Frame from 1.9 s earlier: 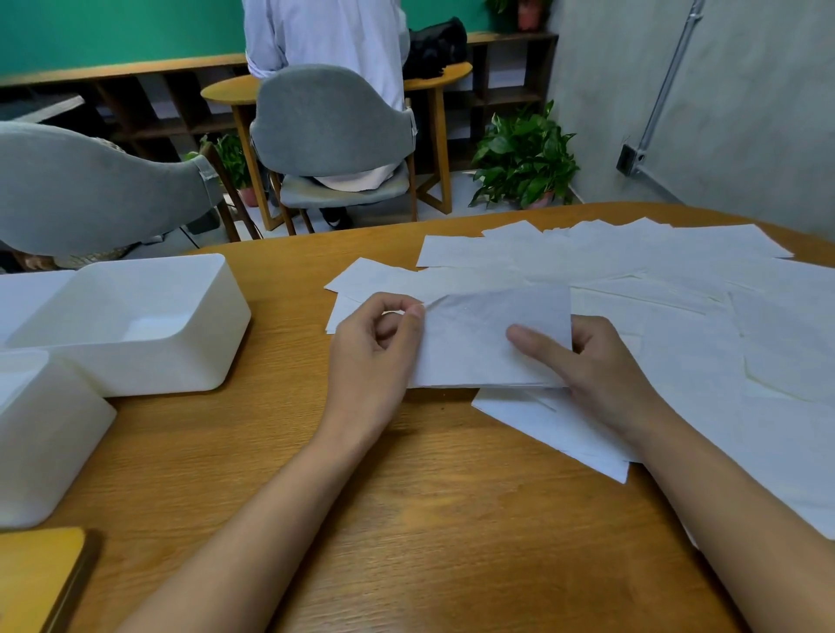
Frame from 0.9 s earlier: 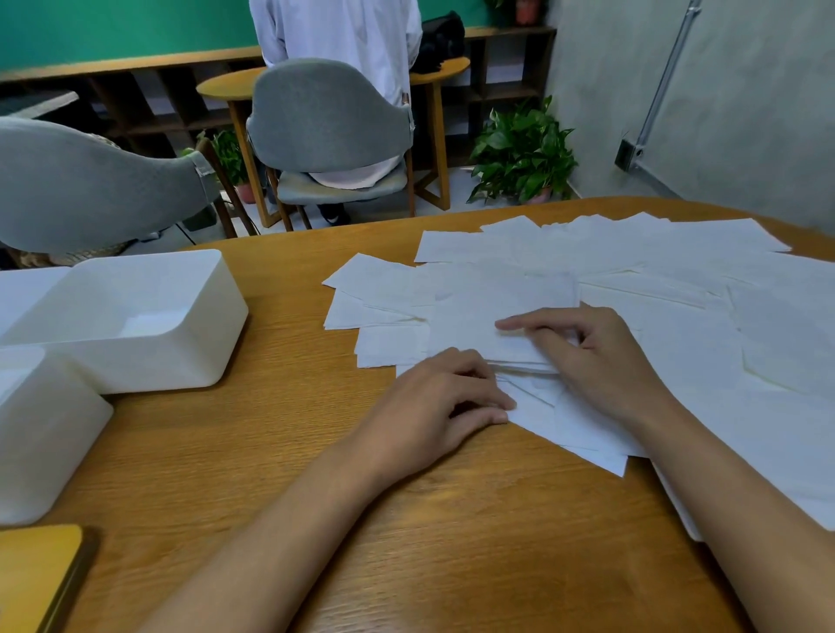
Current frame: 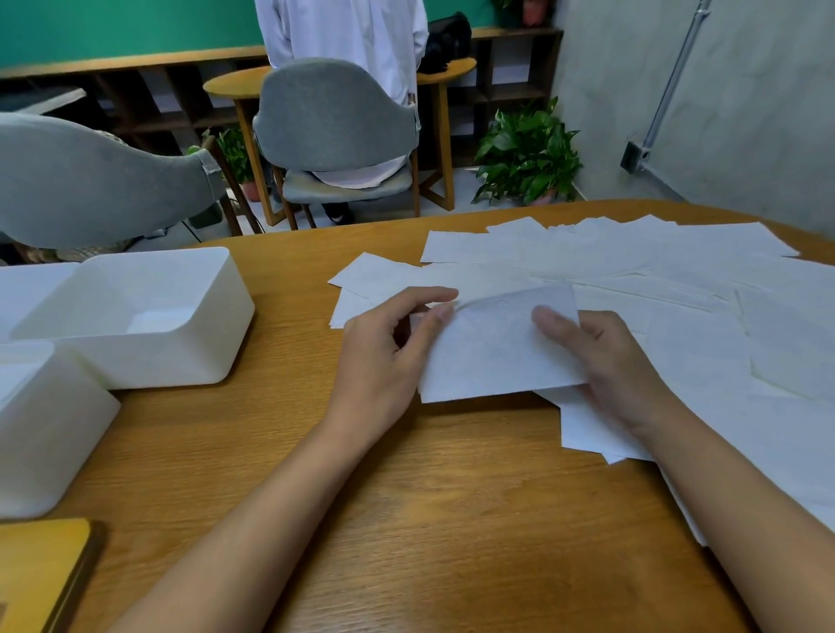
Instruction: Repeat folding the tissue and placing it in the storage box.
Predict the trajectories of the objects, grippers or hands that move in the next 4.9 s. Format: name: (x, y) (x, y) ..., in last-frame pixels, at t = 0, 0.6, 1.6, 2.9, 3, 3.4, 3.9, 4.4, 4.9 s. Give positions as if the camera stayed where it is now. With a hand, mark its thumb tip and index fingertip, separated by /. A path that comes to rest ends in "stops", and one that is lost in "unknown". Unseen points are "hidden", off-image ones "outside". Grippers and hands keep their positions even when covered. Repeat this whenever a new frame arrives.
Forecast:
stack of white tissues: (500, 342) (487, 345) (492, 343) (491, 337) (488, 339) (487, 341) (410, 347) (138, 364) outside
left hand: (441, 309)/(452, 301) (428, 289)/(433, 280) (422, 302)/(424, 297) (472, 342)/(456, 295) (470, 340)/(453, 302) (461, 336)/(451, 298) (377, 329)/(352, 249) (25, 377)/(30, 347) outside
right hand: (538, 315)/(510, 341) (522, 338)/(515, 361) (548, 298)/(539, 374) (496, 354)/(540, 239) (495, 360)/(541, 242) (494, 358)/(537, 242) (450, 357)/(435, 314) (165, 381)/(147, 313) outside

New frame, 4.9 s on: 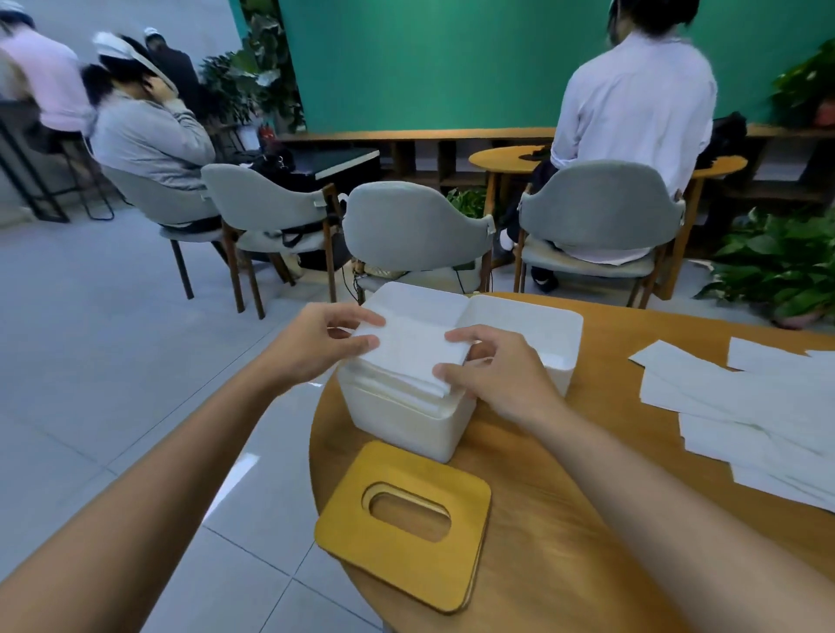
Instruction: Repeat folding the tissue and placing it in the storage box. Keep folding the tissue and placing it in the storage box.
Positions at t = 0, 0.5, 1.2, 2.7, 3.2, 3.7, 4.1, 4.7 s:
stack of white tissues: (411, 350) (414, 371) (416, 379) (380, 364) stops
stack of white tissues: hidden hidden hidden hidden outside (809, 493) outside outside
left hand: (376, 337)/(385, 322) (382, 364)/(391, 344) (377, 374)/(394, 351) outside (810, 460)/(795, 426) (772, 465)/(785, 441) (834, 474)/outside (741, 439)/(747, 413)
right hand: (434, 365)/(444, 335) (430, 388)/(441, 359) (426, 398)/(446, 359) outside outside outside outside outside

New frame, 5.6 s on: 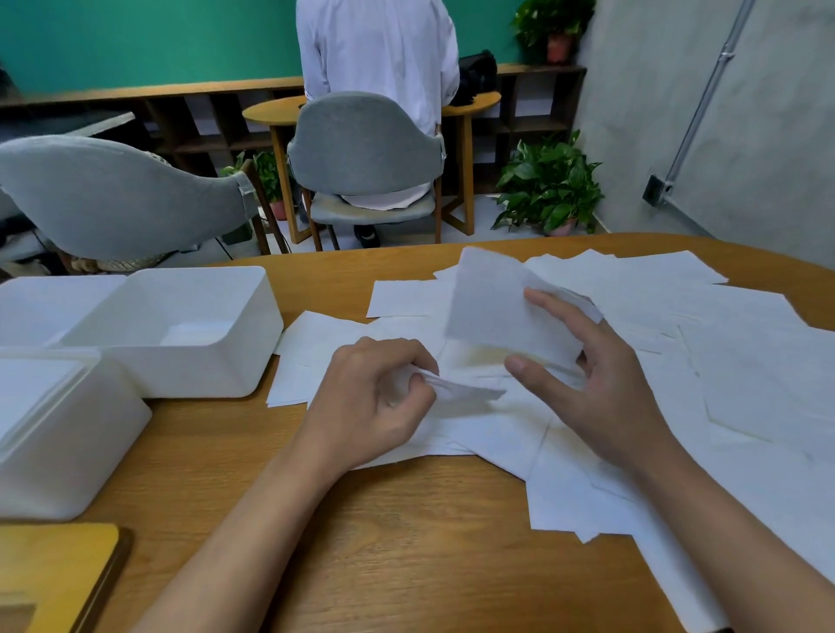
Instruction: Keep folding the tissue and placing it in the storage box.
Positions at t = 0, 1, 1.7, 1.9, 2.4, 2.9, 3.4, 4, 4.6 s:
stack of white tissues: (515, 308) (470, 396) (512, 346) (521, 334) (501, 359) (469, 388) (478, 368) (524, 342) (499, 352)
left hand: (414, 372)/(429, 376) (450, 373)/(453, 332) (437, 394)/(429, 348) (415, 372)/(417, 357) (478, 384)/(482, 354) (450, 363)/(439, 310) (444, 352)/(429, 304) (496, 448)/(503, 425) (478, 388)/(482, 372)
right hand: (517, 358)/(527, 292) (488, 378)/(476, 361) (541, 350)/(522, 330) (538, 349)/(525, 316) (478, 398)/(471, 376) (495, 375)/(491, 365) (509, 362)/(523, 299) (542, 352)/(517, 332) (501, 384)/(495, 368)

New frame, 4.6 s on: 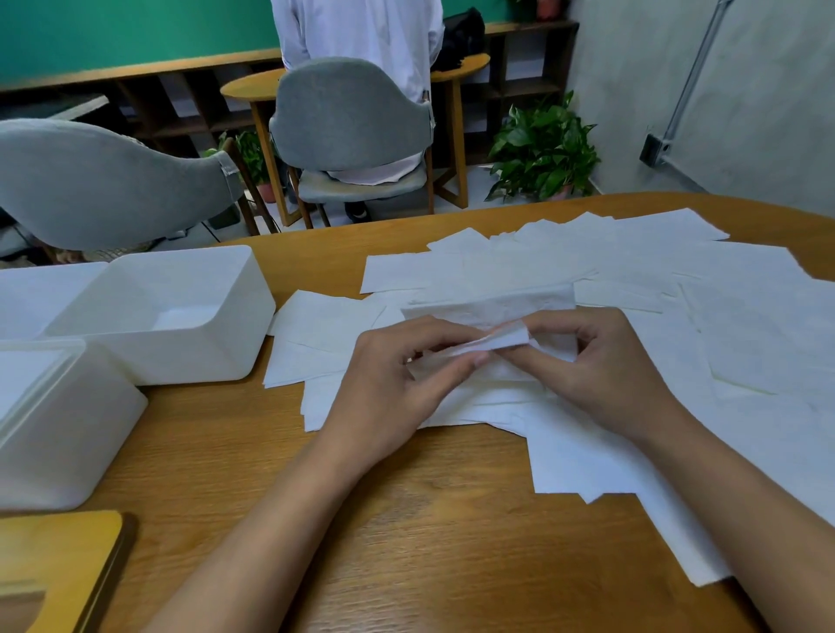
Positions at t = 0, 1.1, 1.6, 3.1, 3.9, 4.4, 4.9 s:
stack of white tissues: (496, 317) (487, 350) (485, 346) (521, 286) (473, 356) (485, 336) (522, 304)
left hand: (476, 355)/(480, 340) (440, 318)/(437, 316) (438, 313)/(431, 307) (444, 337)/(452, 333) (433, 319)/(436, 304) (441, 318)/(427, 275) (493, 420)/(479, 365)
right hand: (499, 351)/(493, 335) (506, 327)/(505, 271) (504, 327)/(521, 245) (530, 308)/(514, 283) (493, 345)/(482, 290) (504, 332)/(503, 257) (539, 315)/(515, 292)

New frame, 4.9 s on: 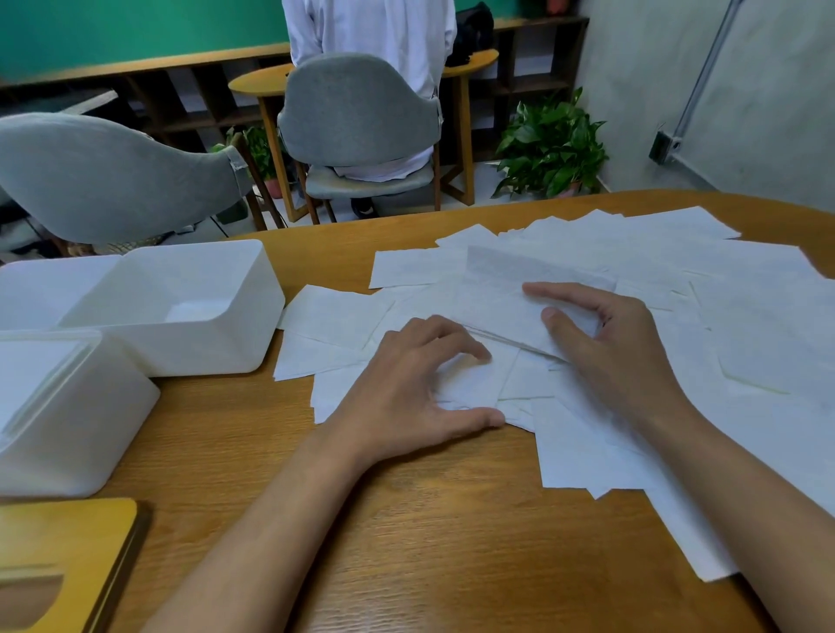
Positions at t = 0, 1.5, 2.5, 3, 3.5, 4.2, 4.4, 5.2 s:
stack of white tissues: (532, 300) (483, 358) (499, 326) (501, 327) (513, 310) (528, 298) (501, 318) (499, 341)
left hand: (502, 415)/(488, 361) (454, 321)/(436, 276) (461, 335)/(431, 265) (449, 323)/(436, 271) (468, 333)/(431, 256) (471, 353)/(480, 353) (463, 336)/(476, 328) (463, 320)/(434, 271)
right hand: (549, 311)/(525, 288) (497, 352)/(500, 266) (523, 336)/(504, 331) (529, 335)/(511, 321) (540, 318)/(523, 300) (549, 307)/(533, 295) (510, 338)/(502, 326) (518, 328)/(532, 240)

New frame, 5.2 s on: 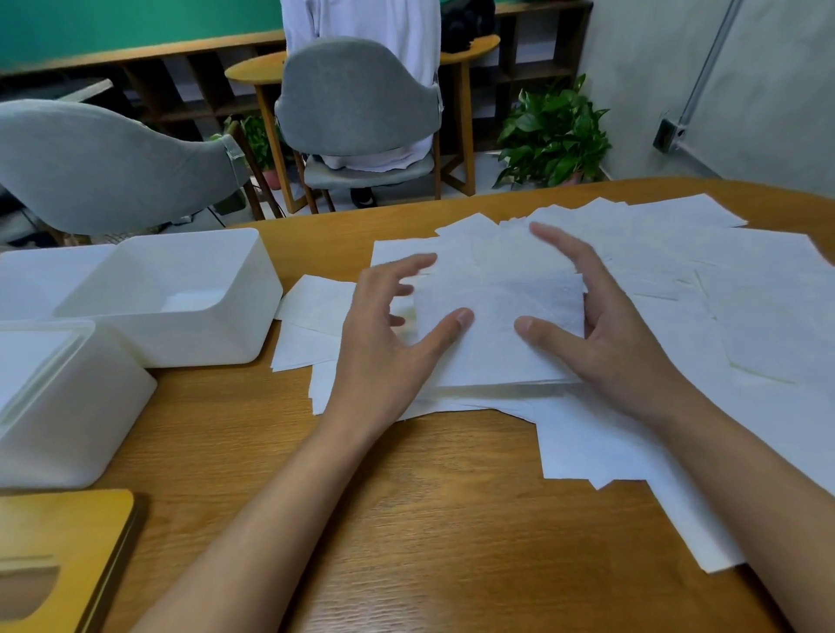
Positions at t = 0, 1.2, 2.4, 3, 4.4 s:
stack of white tissues: (500, 330) (525, 286) (491, 338) (499, 323) (501, 324)
left hand: (462, 309)/(433, 259) (493, 373)/(493, 347) (463, 312)/(451, 278) (457, 308)/(440, 260) (463, 325)/(468, 298)
right hand: (519, 317)/(534, 226) (554, 302)/(519, 266) (514, 326)/(502, 276) (520, 310)/(552, 205) (511, 329)/(507, 323)

